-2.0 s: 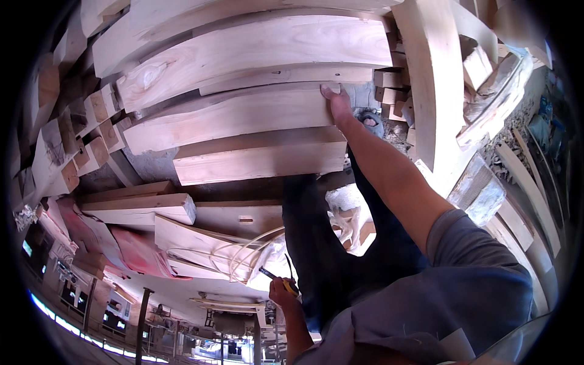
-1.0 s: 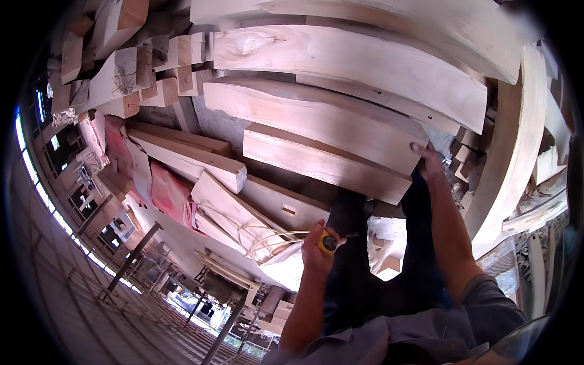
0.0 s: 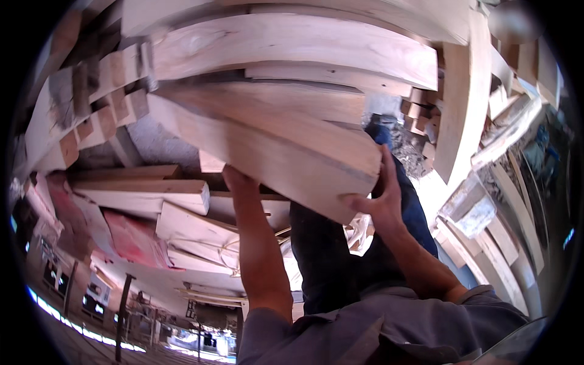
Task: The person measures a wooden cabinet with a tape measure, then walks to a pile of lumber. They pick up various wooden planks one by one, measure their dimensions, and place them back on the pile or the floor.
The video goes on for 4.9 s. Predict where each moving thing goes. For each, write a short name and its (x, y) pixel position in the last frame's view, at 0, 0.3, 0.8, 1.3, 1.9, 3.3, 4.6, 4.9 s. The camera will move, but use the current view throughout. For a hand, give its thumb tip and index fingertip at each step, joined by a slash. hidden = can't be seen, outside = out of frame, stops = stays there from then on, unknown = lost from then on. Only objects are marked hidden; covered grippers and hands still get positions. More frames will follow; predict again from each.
yellow tape measure: (260, 167) (268, 159) (304, 237) (332, 284) (243, 199) hidden (192, 124) (285, 198)
long pale wooden beam with wavy edge: (269, 146) (273, 124) (267, 106) stops
thick pale wooden beam: (211, 162) (211, 162) (211, 162) (211, 162) (211, 162) (302, 126) (289, 119) (295, 91)
left hand: (230, 152)/(238, 140) (252, 146)/(254, 137) (292, 230)/(283, 221) (318, 287)/(306, 273) (232, 186)/(217, 179) (193, 141)/(175, 125) (201, 121)/(171, 118) (272, 187)/(249, 180)
right hand: (350, 197)/(384, 149) (373, 162)/(386, 124) (388, 142)/(384, 133) (411, 149)/(408, 148) (391, 145)/(388, 146) (403, 132)/(408, 132) (418, 113)/(413, 113) (415, 102)/(413, 104)

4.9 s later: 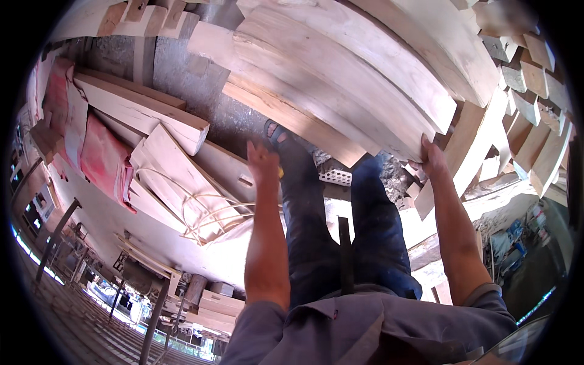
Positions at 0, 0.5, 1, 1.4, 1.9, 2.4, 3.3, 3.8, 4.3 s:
yellow tape measure: (279, 171) (297, 199) (269, 168) (245, 141) (215, 106) (220, 121) (270, 118) (335, 189) (320, 216)
thick pale wooden beam: (336, 80) (337, 89) (350, 105) (344, 106) (347, 107) (331, 116) (333, 105) (345, 112) (345, 112)
left hand: (274, 154)/(253, 140) (297, 185)/(274, 167) (270, 53)/(246, 27) (252, 37)/(239, 16) (216, 94)/(213, 73) (220, 108)/(217, 89) (268, 108)/(248, 92) (344, 174)/(326, 149) (334, 200)/(319, 172)
right hand: (423, 135)/(420, 139) (410, 149)/(408, 149) (407, 158)/(402, 158) (417, 145)/(400, 140) (434, 145)/(422, 136) (426, 136)/(408, 133) (413, 145)/(417, 137) (404, 167)/(412, 156) (407, 211)/(412, 202)

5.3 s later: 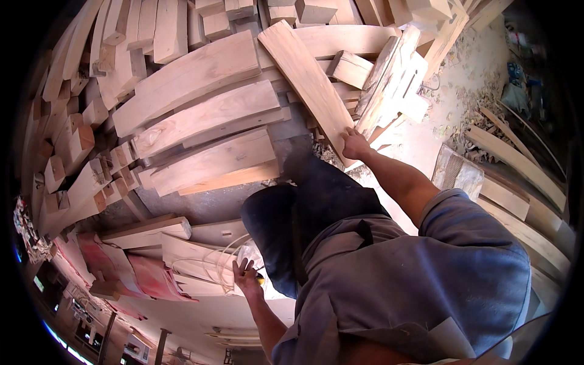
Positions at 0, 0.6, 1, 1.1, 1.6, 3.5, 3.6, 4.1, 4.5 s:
yellow tape measure: (259, 278) hidden hidden hidden hidden (404, 272) (403, 271) (383, 261) (379, 264)
left hand: (253, 271)/(235, 261) (285, 260)/(267, 250) (294, 259)/(275, 250) (290, 257)/(270, 249) (318, 274)/(309, 270) (397, 270)/(382, 269) (396, 271)/(382, 269) (377, 265)/(367, 259) (376, 266)/(369, 262)
right hand: (348, 148)/(342, 133) (335, 118)/(332, 98) (332, 122)/(332, 98) (334, 121)/(332, 96) (346, 126)/(342, 110) (418, 192)/(412, 185) (415, 199)/(408, 193) (386, 269)/(377, 262) (379, 271)/(369, 262)

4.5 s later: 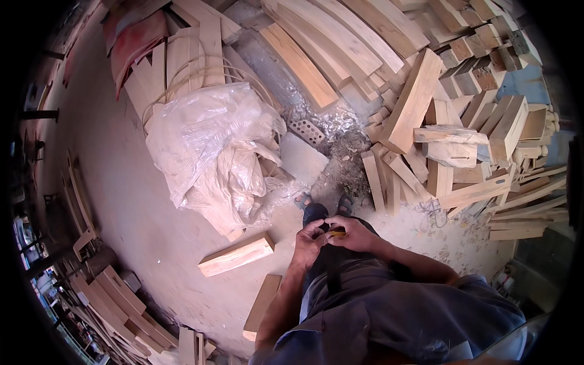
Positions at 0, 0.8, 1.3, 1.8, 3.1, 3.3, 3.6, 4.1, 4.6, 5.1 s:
yellow tape measure: (336, 234) (394, 235) (349, 138) (352, 149) (341, 180) (346, 205) (341, 204) (349, 195) (338, 216) (343, 222)
orange-toned wooden beam: (299, 66) (299, 66) (299, 66) (299, 66) (299, 66) (299, 66) (304, 71) (305, 75) (321, 109) (340, 154)
left hand: (329, 235)/(325, 223) (280, 189)/(272, 180) (333, 245)/(319, 238) (332, 245)/(319, 238) (318, 226)/(310, 219) (318, 156)/(310, 150) (331, 95)/(311, 93) (331, 95)/(307, 92) (327, 132)/(301, 128) (324, 194)/(306, 191)
right hand: (330, 240)/(327, 221) (387, 232)/(385, 233) (347, 130)/(348, 130) (349, 137)/(351, 138) (337, 168)/(337, 172) (345, 193)/(343, 196) (339, 192)/(335, 195) (349, 185)/(345, 188) (338, 204)/(335, 207) (338, 208)/(330, 206)

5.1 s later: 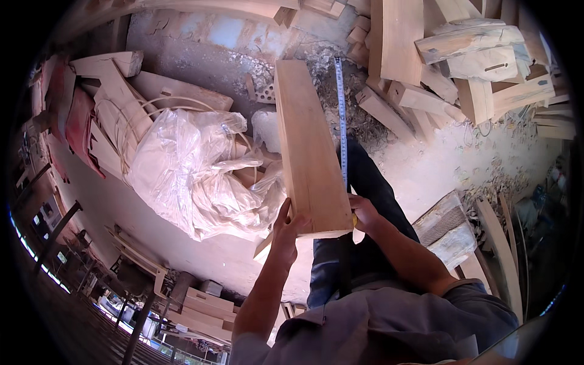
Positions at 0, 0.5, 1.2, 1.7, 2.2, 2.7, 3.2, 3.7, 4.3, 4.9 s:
yellow tape measure: (354, 219) (382, 275) (390, 260) (392, 237) (384, 223) (385, 237) (399, 262) (461, 221) (470, 179) (397, 158)
orange-toned wooden beam: (310, 146) (318, 241) (315, 249) (315, 260) (318, 245) (318, 246) (328, 259) (357, 220) (353, 200) (328, 197)
left hand: (307, 216)/(293, 201) (310, 302)/(322, 286) (314, 289)/(326, 272) (320, 291)/(325, 280) (321, 288)/(335, 270) (323, 293)/(333, 275) (340, 291)/(351, 273) (391, 268)/(386, 238) (379, 268)/(367, 231) (329, 271)/(328, 232)
right hand: (342, 204)/(333, 202) (370, 262)/(368, 269) (381, 244)/(378, 250) (385, 238)/(391, 238) (378, 227)/(385, 225) (379, 239)/(385, 240) (390, 245)/(387, 251) (433, 208)/(425, 191) (455, 157)/(438, 158) (380, 153)/(379, 150)

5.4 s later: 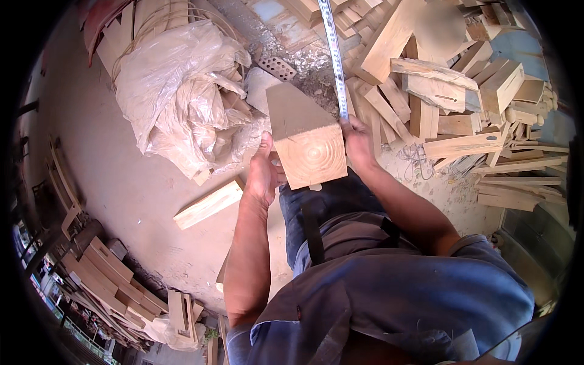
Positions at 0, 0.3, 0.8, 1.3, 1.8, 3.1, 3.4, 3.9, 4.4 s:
yellow tape measure: (348, 131) (349, 180) (365, 170) (413, 178) (381, 171) (234, 256) (259, 235) (297, 219) (249, 196)
orange-toned wooden beam: (303, 132) (307, 145) (311, 141) (306, 200) (274, 253) (217, 264) (212, 247) (230, 228) (202, 221)
left hand: (264, 133)/(283, 140) (294, 160)/(303, 152) (304, 158)/(311, 153) (285, 218)/(299, 203) (269, 274)/(274, 254) (216, 282)/(219, 264) (228, 255)/(232, 239) (272, 231)/(279, 221) (239, 219)/(242, 218)
right hand: (341, 120)/(337, 130) (343, 166)/(343, 172) (357, 154)/(356, 161) (407, 173)/(408, 178) (365, 167)/(370, 170) (221, 263)/(216, 247) (239, 228)/(247, 230) (282, 206)/(282, 211) (237, 201)/(241, 190)

